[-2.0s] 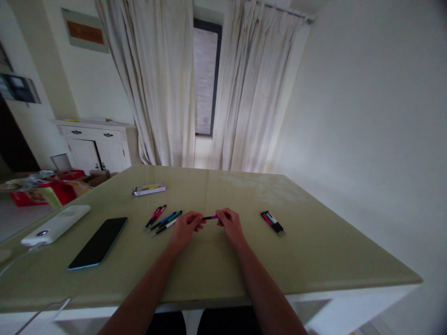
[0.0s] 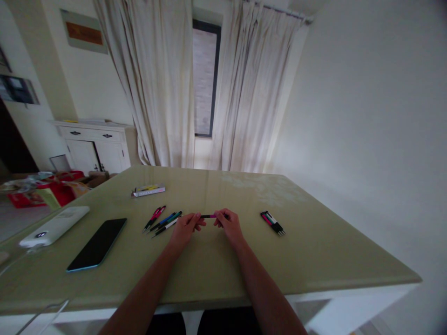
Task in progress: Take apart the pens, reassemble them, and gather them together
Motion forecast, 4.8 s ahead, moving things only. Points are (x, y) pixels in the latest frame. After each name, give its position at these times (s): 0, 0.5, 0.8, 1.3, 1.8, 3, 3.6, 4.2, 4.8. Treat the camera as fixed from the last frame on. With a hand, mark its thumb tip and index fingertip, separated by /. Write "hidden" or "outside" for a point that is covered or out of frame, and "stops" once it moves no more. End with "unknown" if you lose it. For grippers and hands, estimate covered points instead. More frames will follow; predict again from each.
pink pen with black grip: (212, 216) (212, 216) (212, 216) (215, 212) (214, 212) (240, 205) (260, 221) (264, 224) (264, 224)
white pen barrel: (170, 224) (170, 224) (170, 224) (170, 224) (170, 224) (179, 216) (180, 220) (208, 225) (217, 220)
black pen grip section: (160, 231) (160, 231) (160, 231) (160, 231) (160, 231) hidden hidden (198, 225) (208, 222)
left hand: (201, 213)/(204, 220) (201, 212)/(203, 220) (200, 213)/(205, 219) (204, 216)/(203, 215) (202, 216)/(202, 215) (179, 217)/(180, 211) (180, 220)/(181, 220) (207, 223)/(205, 224) (208, 224)/(212, 222)
right hand: (216, 211)/(214, 217) (214, 213)/(213, 217) (215, 211)/(214, 217) (231, 203)/(220, 209) (229, 204)/(220, 209) (238, 202)/(238, 208) (261, 221)/(261, 223) (213, 221)/(211, 226) (223, 217)/(219, 224)

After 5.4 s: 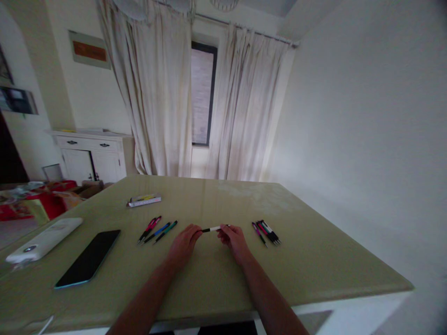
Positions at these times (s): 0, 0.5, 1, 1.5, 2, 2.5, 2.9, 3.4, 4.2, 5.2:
white pen barrel: (216, 228) (212, 231) (211, 233) (212, 233) (210, 236) (210, 237) (210, 237) (211, 234) (213, 233) (228, 228)
black pen grip section: (205, 231) (201, 234) (201, 237) (203, 235) (199, 238) (200, 239) (201, 240) (200, 236) hidden hidden
right hand: (222, 224)/(218, 232) (217, 228)/(214, 236) (215, 230)/(211, 231) (214, 234)/(211, 231) (215, 237)/(210, 234) (215, 237)/(210, 235) (216, 237)/(211, 235) (218, 235)/(211, 233) (220, 235)/(213, 233) (232, 231)/(228, 230)

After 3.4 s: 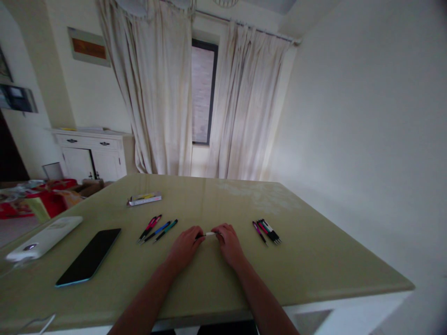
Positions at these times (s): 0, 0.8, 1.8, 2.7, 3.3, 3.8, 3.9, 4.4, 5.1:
white pen barrel: (211, 234) (214, 232) (228, 227) (227, 225) (228, 228) (223, 227) (223, 227) (219, 228) (221, 230)
black pen grip section: (200, 235) hidden hidden hidden (180, 234) stops
left hand: (203, 236)/(203, 238) (202, 232)/(199, 232) (198, 229)/(201, 230) (189, 230)/(192, 227) (217, 219)/(223, 218) (212, 229)/(212, 233) (212, 228)/(212, 230) (213, 221)/(213, 222) (216, 223)/(217, 222)
right hand: (219, 234)/(211, 232) (220, 235)/(213, 232) (232, 230)/(228, 229) (230, 229)/(226, 225) (231, 231)/(228, 228) (228, 231)/(225, 228) (227, 231)/(224, 228) (223, 231)/(219, 227) (223, 232)/(218, 228)

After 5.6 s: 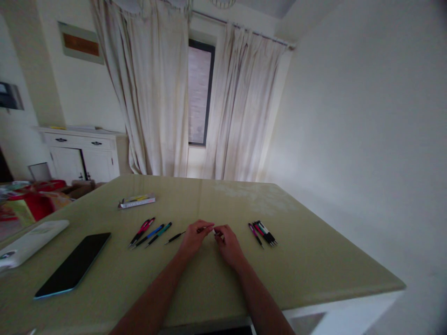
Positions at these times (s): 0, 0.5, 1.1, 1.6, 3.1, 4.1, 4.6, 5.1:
white pen barrel: (217, 233) (218, 230) (223, 228) stops
black pen grip section: (175, 237) (175, 237) (192, 234) (206, 231) hidden hidden hidden (208, 230)
thin ink refill: hidden hidden hidden (212, 230) (214, 224) (193, 226) stops
left hand: (213, 227)/(215, 225) (207, 222)/(208, 221) (189, 228)/(190, 230) (209, 233)/(209, 232) (196, 230)/(194, 233) (192, 230)/(192, 229) (179, 234)/(183, 228) (207, 232)/(211, 229)
right hand: (218, 237)/(213, 232) (220, 236)/(216, 232) (227, 231)/(223, 232) (216, 233)/(210, 229) (227, 228)/(225, 228) (224, 228)/(225, 220) (224, 229)/(224, 223) (216, 230)/(214, 228)

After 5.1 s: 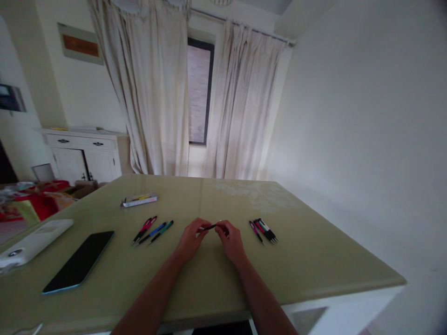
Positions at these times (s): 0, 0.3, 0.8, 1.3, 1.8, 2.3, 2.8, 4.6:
left hand: (208, 230)/(211, 227) (208, 229)/(211, 226) (203, 235)/(207, 233) (210, 238)/(214, 237) (194, 221)/(196, 221) (189, 228)/(189, 225) (189, 229)/(190, 226) (186, 230)/(186, 232)

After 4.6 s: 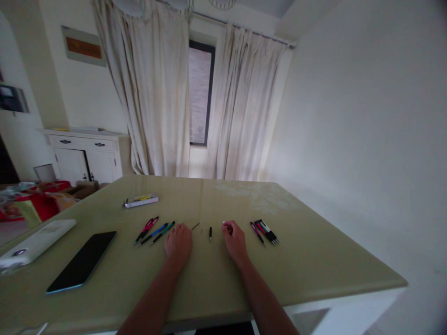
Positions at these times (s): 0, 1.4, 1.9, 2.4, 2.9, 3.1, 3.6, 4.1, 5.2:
black pen grip section: (210, 233) (210, 233) (210, 233) (210, 233) (210, 233) (210, 233) (210, 233) (210, 233) (205, 223)
thin ink refill: (195, 227) (219, 226) (217, 226) (217, 225) (218, 226) (217, 225) (216, 224) (214, 229) (218, 222)
left hand: (188, 230)/(187, 233) (198, 232)/(203, 231) (201, 231)/(203, 234) (197, 232)/(201, 231) (195, 231)/(196, 233) (201, 234)/(201, 236) (206, 225)/(208, 227) (211, 230)/(212, 230) (200, 225)/(208, 221)
right hand: (225, 226)/(224, 226) (226, 220)/(223, 224) (223, 223)/(220, 223) (223, 223)/(221, 223) (223, 223)/(221, 223) (223, 223)/(220, 223) (224, 222)/(221, 222) (218, 226)/(215, 228) (226, 221)/(224, 221)

